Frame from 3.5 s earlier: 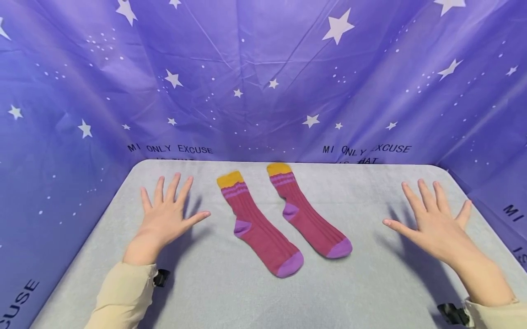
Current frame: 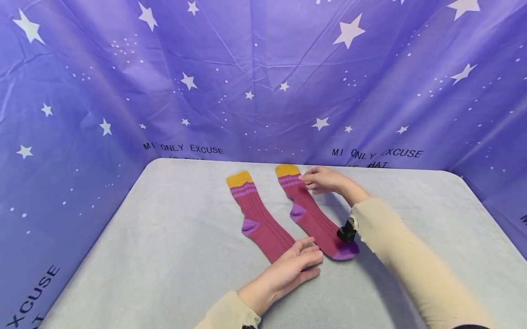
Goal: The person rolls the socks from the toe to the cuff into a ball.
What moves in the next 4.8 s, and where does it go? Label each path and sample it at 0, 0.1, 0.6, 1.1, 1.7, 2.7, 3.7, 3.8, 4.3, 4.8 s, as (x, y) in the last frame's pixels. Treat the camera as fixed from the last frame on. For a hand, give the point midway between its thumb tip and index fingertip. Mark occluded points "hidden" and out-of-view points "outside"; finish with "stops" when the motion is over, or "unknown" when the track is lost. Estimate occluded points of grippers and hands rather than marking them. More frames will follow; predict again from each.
magenta sock with yellow cuff: (314, 216) (314, 216) (313, 215) (309, 213) (278, 188) (261, 216) (262, 223) stops
left hand: (322, 248) (322, 249) (323, 252) (309, 243) (282, 216) (276, 258) (283, 275) (285, 273) (295, 275) (295, 273)
right hand: (306, 178) (306, 177) (301, 182) (294, 172) (278, 153) (252, 166) (255, 185) (254, 184) (252, 184) (275, 214)

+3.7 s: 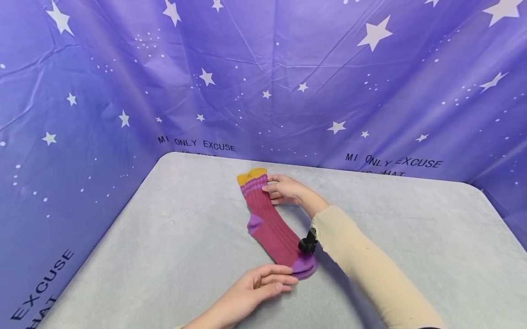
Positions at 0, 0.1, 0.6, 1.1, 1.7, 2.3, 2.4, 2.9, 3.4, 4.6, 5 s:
left hand: (292, 279) (295, 276) (304, 279) (304, 277) (299, 278) (294, 273) (294, 271) (286, 262) (274, 267) stops
right hand: (266, 184) (266, 184) (264, 183) (286, 215) (313, 261) (317, 265) (317, 265) (305, 265) (297, 261) stops

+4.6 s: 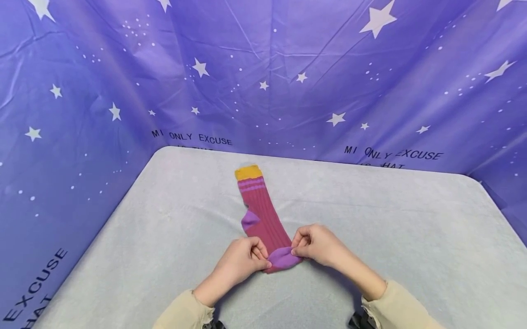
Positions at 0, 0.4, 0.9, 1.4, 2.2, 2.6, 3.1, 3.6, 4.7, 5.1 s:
magenta sock with yellow cuff: (266, 220) (267, 221) (267, 221) (266, 221) (259, 220) (259, 220) (260, 220) (259, 219) (255, 217) (255, 217)
magenta sock with yellow cuff: (264, 223) (265, 224) (265, 224) (264, 224) (257, 222) (257, 222) (258, 222) (258, 221) (253, 219) (253, 219)
left hand: (271, 263) (273, 265) (275, 271) (271, 267) (256, 259) (256, 262) (255, 257) (259, 264) (246, 245) (246, 245)
right hand: (298, 254) (299, 255) (297, 265) (295, 261) (283, 254) (284, 251) (284, 248) (282, 255) (274, 243) (277, 241)

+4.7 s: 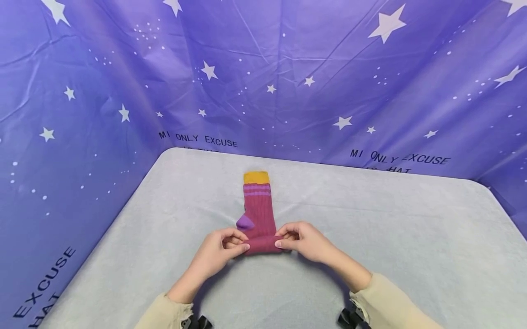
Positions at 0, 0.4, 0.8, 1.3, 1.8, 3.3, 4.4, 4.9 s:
left hand: (252, 247) (251, 247) (251, 247) (252, 247) (251, 247) (255, 245) (245, 240) (244, 238)

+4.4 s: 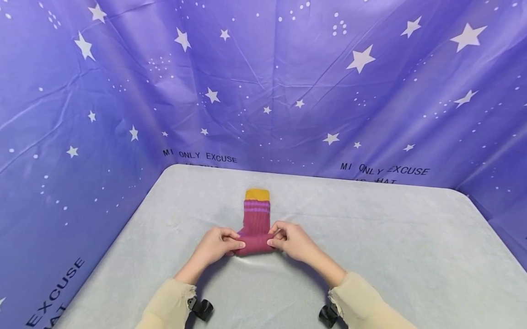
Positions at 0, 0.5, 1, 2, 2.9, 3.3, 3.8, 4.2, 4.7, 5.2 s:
magenta sock with yellow cuff: (256, 226) (256, 225) (256, 223) (257, 220) (257, 214) stops
magenta sock with yellow cuff: (256, 228) (256, 226) (256, 225) (257, 222) stops
left hand: (245, 246) (244, 244) (249, 248) (249, 239) (245, 224) (246, 217) (243, 226) (241, 225) (247, 221) (247, 228)
right hand: (273, 243) (274, 241) (273, 236) (267, 236) (269, 225) (271, 223) (272, 222) (275, 221) (274, 223) (270, 222)

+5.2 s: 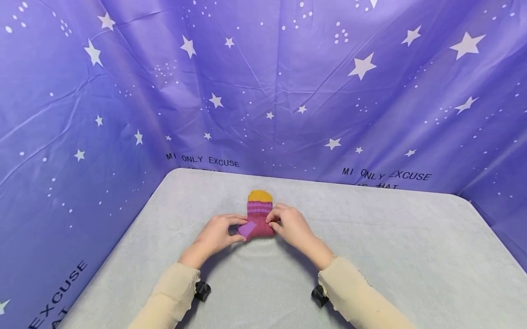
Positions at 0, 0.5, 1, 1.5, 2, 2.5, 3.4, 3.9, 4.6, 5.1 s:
magenta sock with yellow cuff: (259, 218) (260, 218) (259, 218) (261, 221) (262, 218) (263, 217) (262, 210) (280, 209) (286, 207) (288, 207)
magenta sock with yellow cuff: (259, 221) (260, 220) (259, 221) (261, 223) (262, 220) (263, 218) (262, 210) (280, 209) (286, 207) (288, 207)
left hand: (250, 232) (247, 227) (247, 225) (248, 225) (250, 214) (260, 218) (264, 206) (282, 203) (284, 200) (287, 199)
right hand: (272, 225) (271, 231) (273, 227) (277, 223) (276, 218) (274, 214) (274, 210) (288, 203) (302, 207) (301, 207)

